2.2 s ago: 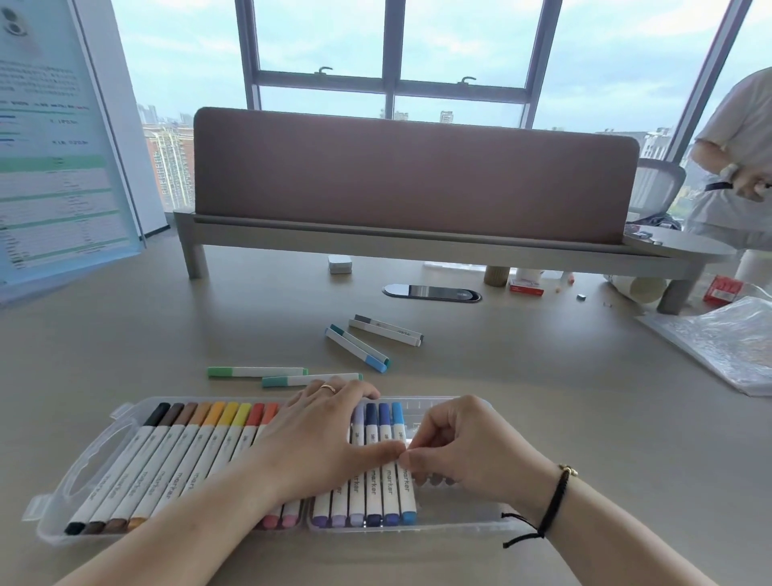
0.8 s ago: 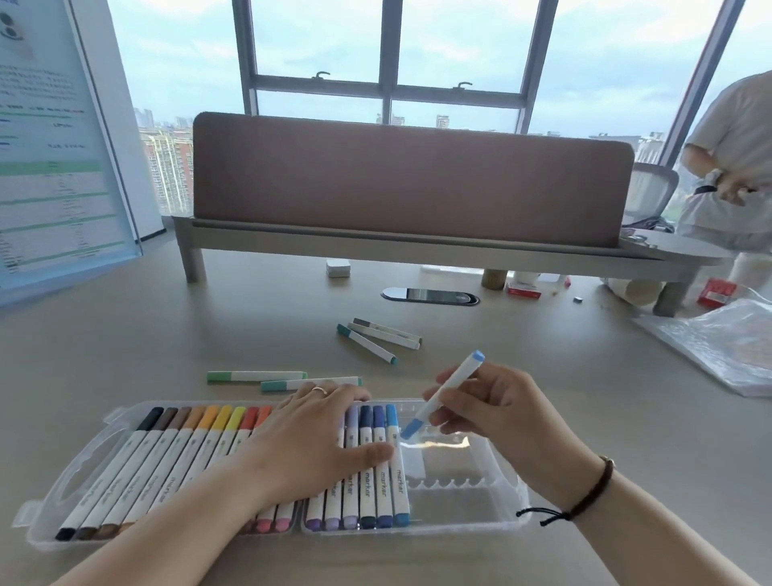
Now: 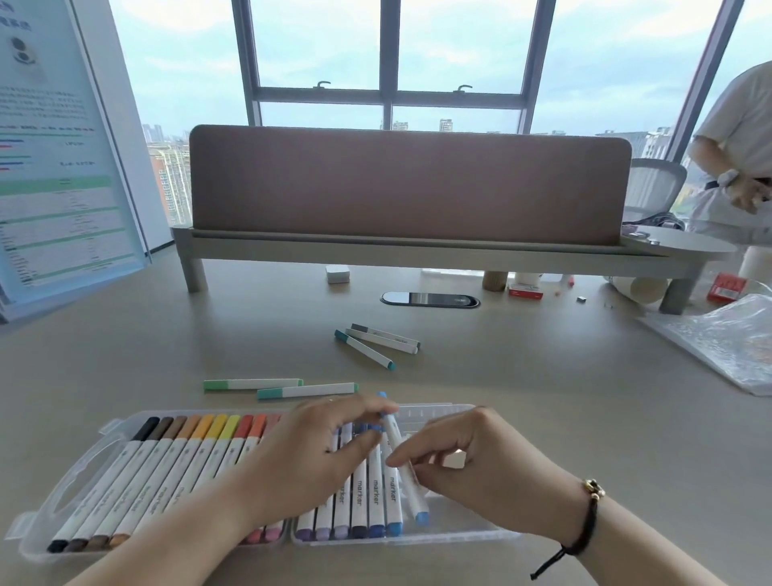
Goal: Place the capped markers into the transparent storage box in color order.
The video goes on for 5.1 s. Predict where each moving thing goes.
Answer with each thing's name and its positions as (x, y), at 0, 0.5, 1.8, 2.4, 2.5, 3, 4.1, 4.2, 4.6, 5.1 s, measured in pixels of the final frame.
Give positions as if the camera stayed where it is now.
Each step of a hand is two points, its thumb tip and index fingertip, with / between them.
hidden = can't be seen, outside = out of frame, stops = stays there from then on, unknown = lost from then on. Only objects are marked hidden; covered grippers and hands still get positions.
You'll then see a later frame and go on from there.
light blue capped marker: (403, 457) (406, 467) (395, 470) stops
dark teal capped marker: (364, 349) (364, 349) (364, 349) (352, 348) (351, 351) (399, 405) (404, 454) (406, 457) (406, 459) (410, 467)
left hand: (380, 428)/(401, 402) (396, 445)/(398, 391) (383, 445)/(379, 397) (377, 437)/(376, 396) (378, 437)/(377, 397) (378, 439)/(375, 396) (378, 430)/(382, 395) (380, 431)/(387, 401) (390, 447)/(402, 401) (390, 452)/(403, 422)
right hand: (419, 463)/(385, 458) (400, 473)/(385, 462) (387, 471)/(391, 471) (365, 359)/(374, 366) (371, 357)/(377, 365) (413, 446)/(434, 427) (403, 466)/(417, 456) (401, 461)/(419, 462) (398, 462)/(406, 467) (407, 465)/(401, 444)

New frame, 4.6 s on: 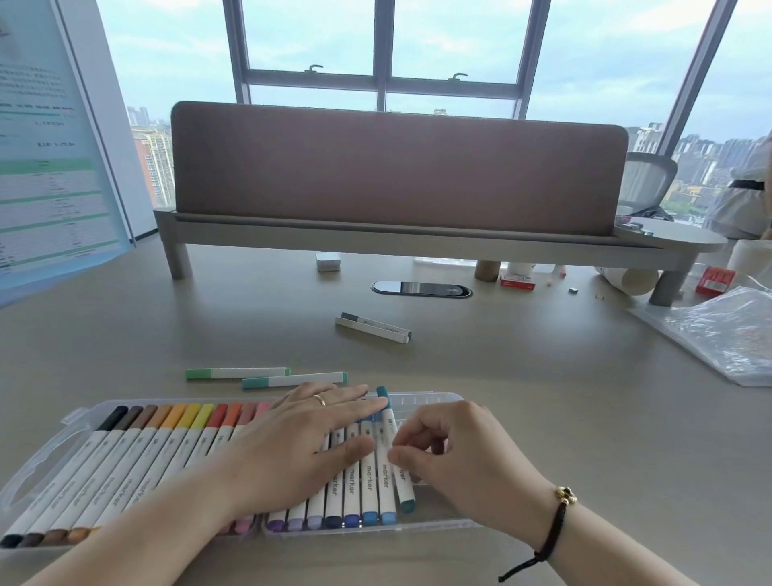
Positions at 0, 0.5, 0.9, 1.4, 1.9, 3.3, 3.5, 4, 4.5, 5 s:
dark teal capped marker: (396, 449) (399, 457) (399, 463) (397, 463) (400, 463) (381, 467) stops
mint green capped marker: (294, 379) (294, 379) (294, 379) (294, 379) (294, 379) (305, 374) (345, 352) (414, 409) (402, 457) (408, 459)
left hand: (379, 437)/(392, 390) (379, 442)/(392, 411) (378, 446)/(396, 419) (381, 448)/(400, 421) (381, 445)/(398, 414) (353, 439)/(365, 398) (352, 440)/(366, 397) (367, 418)/(371, 360) (385, 409)/(404, 395) (399, 413)/(409, 390)
right hand: (387, 452)/(395, 458) (396, 455)/(390, 434) (392, 462)/(388, 432) (389, 473)/(386, 428) (382, 467)/(386, 446) (329, 375)/(334, 374) (375, 361)/(378, 357) (435, 436)/(451, 437) (425, 494)/(392, 502) (433, 490)/(393, 469)

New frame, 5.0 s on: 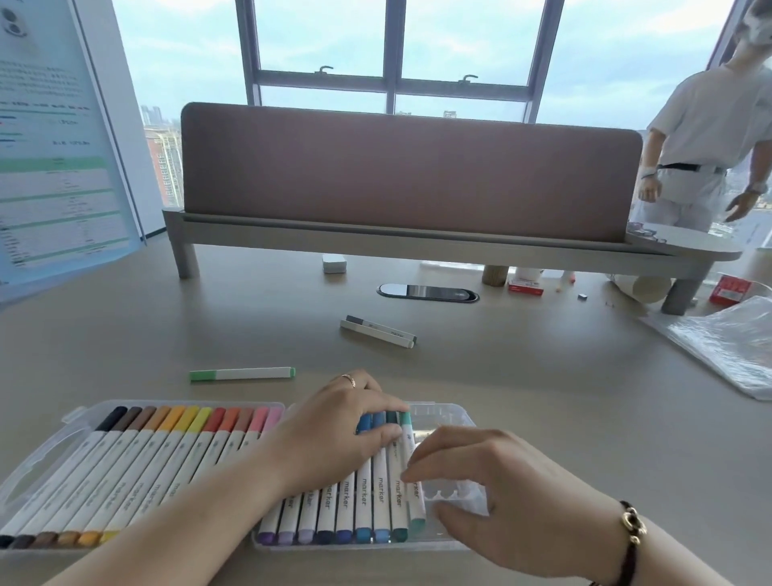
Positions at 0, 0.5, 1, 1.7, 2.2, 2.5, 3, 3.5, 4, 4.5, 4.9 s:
mint green capped marker: (411, 469) (409, 474) (405, 475) (385, 471) stops
green capped marker: (242, 375) (242, 375) (242, 375) (242, 375) (371, 370) (412, 389) (412, 402) (402, 449) (403, 469) (405, 474) (405, 476)
left hand: (402, 421)/(413, 397) (396, 428)/(404, 394) (396, 434)/(394, 401) (372, 437)/(370, 408) (370, 439)/(373, 408) (380, 438)/(378, 402) (389, 420)/(393, 357) (386, 423)/(402, 401) (391, 434)/(412, 407) (397, 439)/(387, 385) (399, 442)/(402, 403)
right hand: (436, 502)/(395, 479) (430, 491)/(395, 483) (429, 477)/(400, 481) (264, 363)/(266, 356) (396, 370)/(400, 374) (441, 382)/(442, 385) (435, 435)/(438, 423) (417, 498)/(433, 486) (399, 478)/(407, 463) (398, 483)/(396, 478) (397, 487)/(391, 475)

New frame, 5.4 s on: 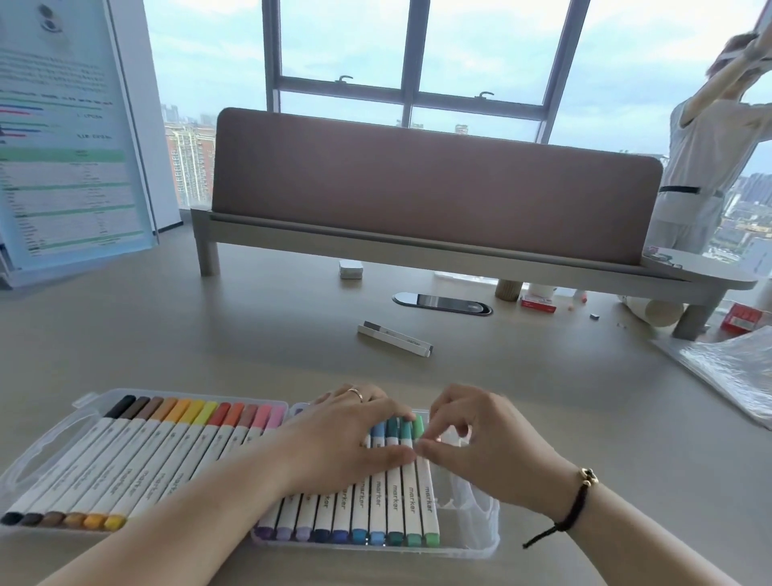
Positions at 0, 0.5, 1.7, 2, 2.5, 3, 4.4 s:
green capped marker: (425, 480) (414, 460) stops
gray capped marker: (397, 335) (396, 334) (428, 461) (431, 463) (430, 464) (430, 463) (427, 455)
white capped marker: (393, 342) (393, 342) (393, 342) (393, 342) (393, 342) (393, 342) (445, 368)
left hand: (417, 449)/(418, 410) (397, 426)/(398, 395) (402, 433)/(419, 388) (402, 431)/(425, 405) (406, 440)/(432, 424) (409, 443)/(433, 426) (396, 423)/(407, 405)
right hand: (414, 447)/(424, 454) (416, 336)/(419, 349) (426, 472)/(435, 472) (425, 466)/(431, 465) (427, 461)/(422, 449) (423, 464)/(422, 455) (450, 370)/(445, 364)

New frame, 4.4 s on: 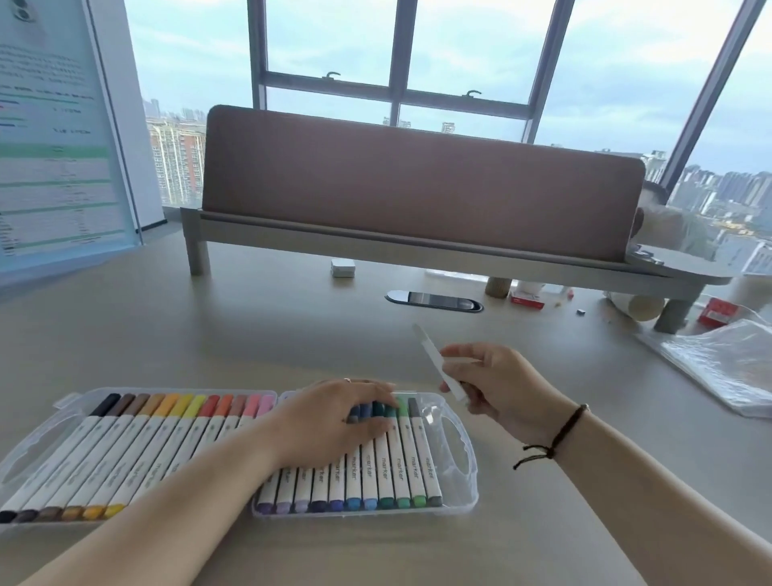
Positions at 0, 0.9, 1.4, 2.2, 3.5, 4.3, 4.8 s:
white capped marker: (440, 365) (462, 437) (441, 444) (439, 451) (417, 336) stops
transparent hinged marker storage box: (265, 453) (265, 453) (265, 453) (265, 453) (281, 451) (364, 458) (392, 432)
left hand: (394, 419)/(404, 401) (398, 424)/(408, 401) (398, 422)/(406, 399) (396, 424)/(405, 399) (392, 405)/(410, 389) (380, 375)/(365, 391) (348, 371)/(340, 394)
right hand: (445, 367)/(441, 361) (444, 449)/(475, 442) (428, 434)/(448, 438) (431, 458)/(428, 443) (462, 495)/(505, 518) (515, 398)/(529, 421) (484, 410)/(484, 405)

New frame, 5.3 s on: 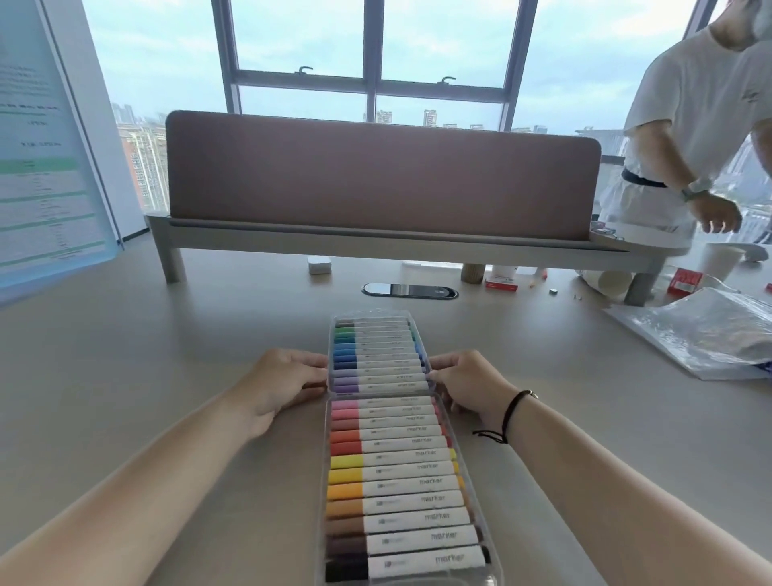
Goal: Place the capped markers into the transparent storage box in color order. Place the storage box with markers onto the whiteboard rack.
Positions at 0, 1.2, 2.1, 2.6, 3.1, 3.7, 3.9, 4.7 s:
transparent hinged marker storage box: (381, 398) (379, 387) (403, 420) (402, 420) (402, 416) stops
left hand: (327, 374)/(338, 366) (303, 314)/(333, 319) (301, 318)/(354, 369) (350, 386)/(372, 385) (366, 419)/(363, 369) (357, 413)/(335, 400) (351, 394)/(324, 364) (357, 386)/(323, 345)
right hand: (431, 376)/(411, 376) (436, 370)/(428, 342) (504, 355)/(454, 373) (445, 405)/(440, 384) (445, 406)/(438, 377) (434, 437)/(437, 375) (427, 423)/(445, 378) (419, 420)/(430, 368)

